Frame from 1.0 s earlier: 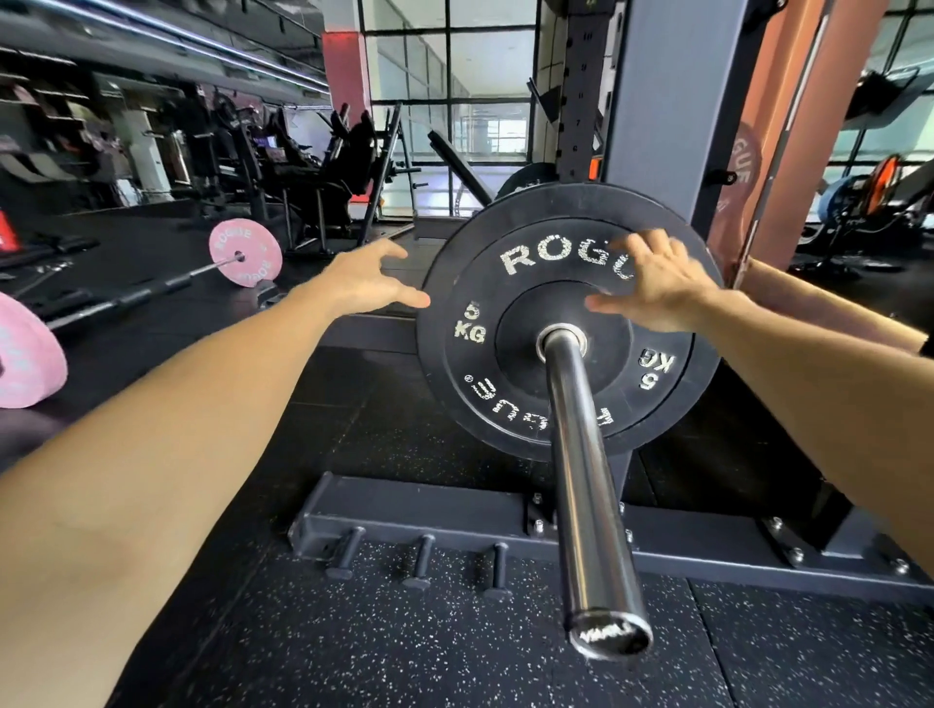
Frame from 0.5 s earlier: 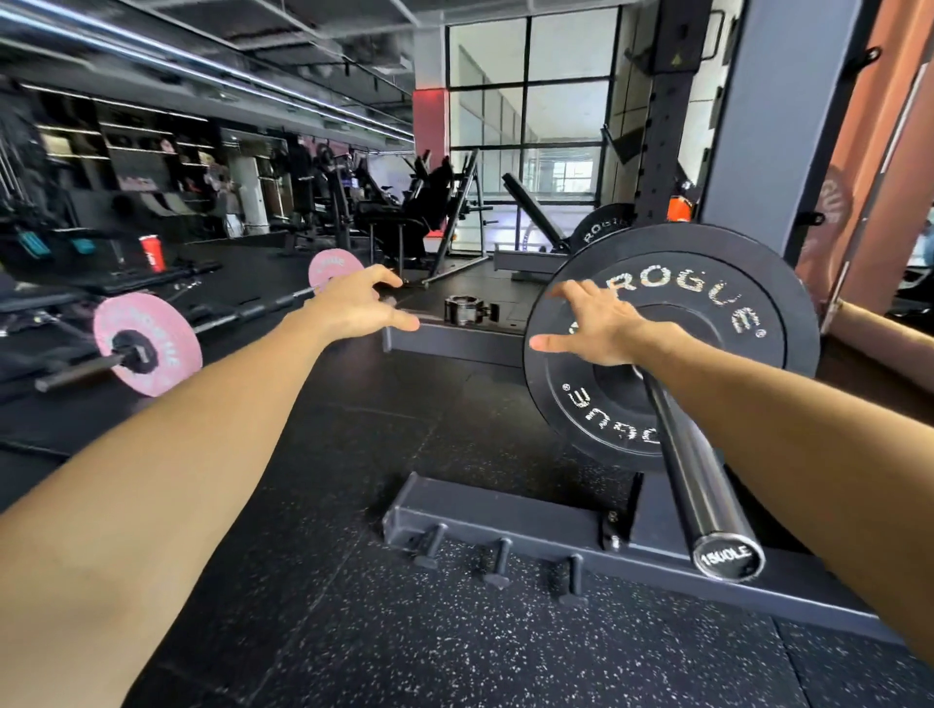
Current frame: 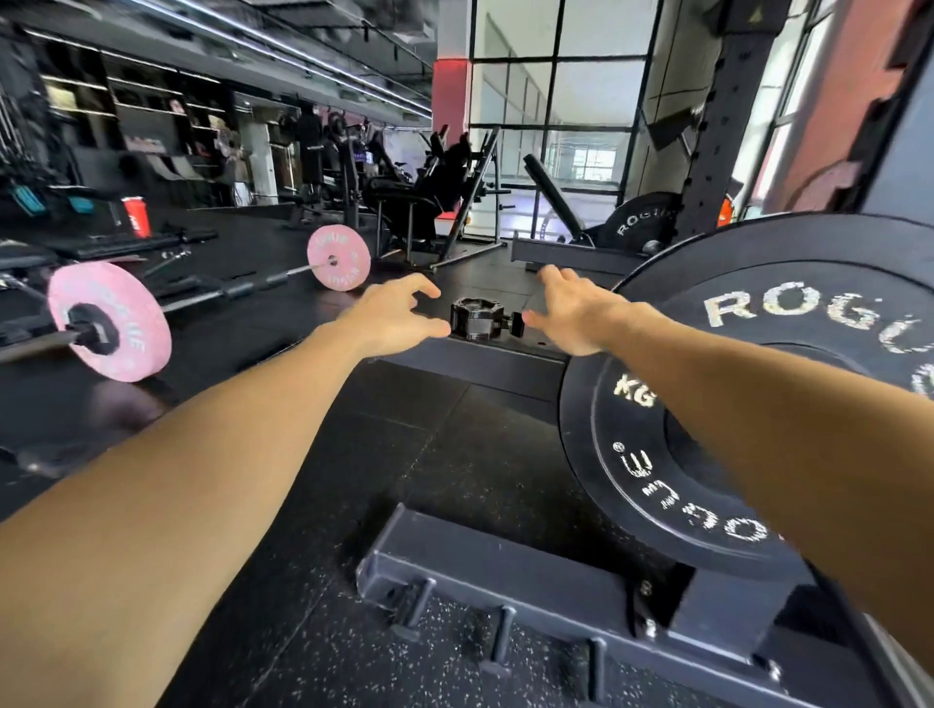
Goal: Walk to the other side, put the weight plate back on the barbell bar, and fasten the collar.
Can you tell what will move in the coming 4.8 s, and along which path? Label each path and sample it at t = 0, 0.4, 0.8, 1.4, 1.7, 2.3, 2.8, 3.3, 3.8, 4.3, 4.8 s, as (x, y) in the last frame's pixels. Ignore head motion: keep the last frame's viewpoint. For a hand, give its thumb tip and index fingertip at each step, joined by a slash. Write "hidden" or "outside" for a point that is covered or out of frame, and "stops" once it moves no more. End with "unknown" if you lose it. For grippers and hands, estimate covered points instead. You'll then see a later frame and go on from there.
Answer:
black barbell collar clamp: (479, 320) (485, 318) (477, 323) (493, 370) (680, 507) outside outside (891, 620) (786, 448) (779, 430) (785, 433)
left hand: (452, 328)/(443, 296) (490, 329)/(477, 311) (468, 330)/(461, 326) (477, 388)/(475, 371) (657, 541)/(655, 513) unknown
right hand: (526, 310)/(544, 284) (533, 330)/(526, 322) (521, 329)/(509, 313) (579, 371)/(550, 368) (823, 513)/(795, 506) unknown

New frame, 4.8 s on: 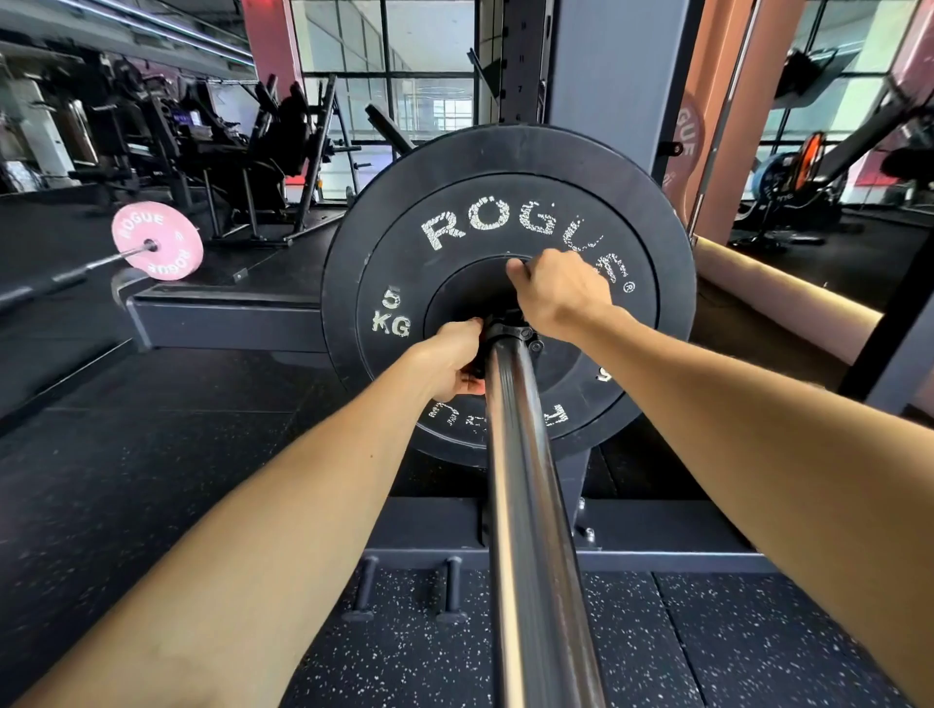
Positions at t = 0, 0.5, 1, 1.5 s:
left hand: (476, 319)/(494, 345) (476, 288)/(494, 344) (512, 297)/(509, 339) (503, 290)/(475, 316)
right hand: (518, 258)/(534, 292) (550, 289)/(550, 324) (537, 353)/(536, 367) (559, 349)/(536, 358)

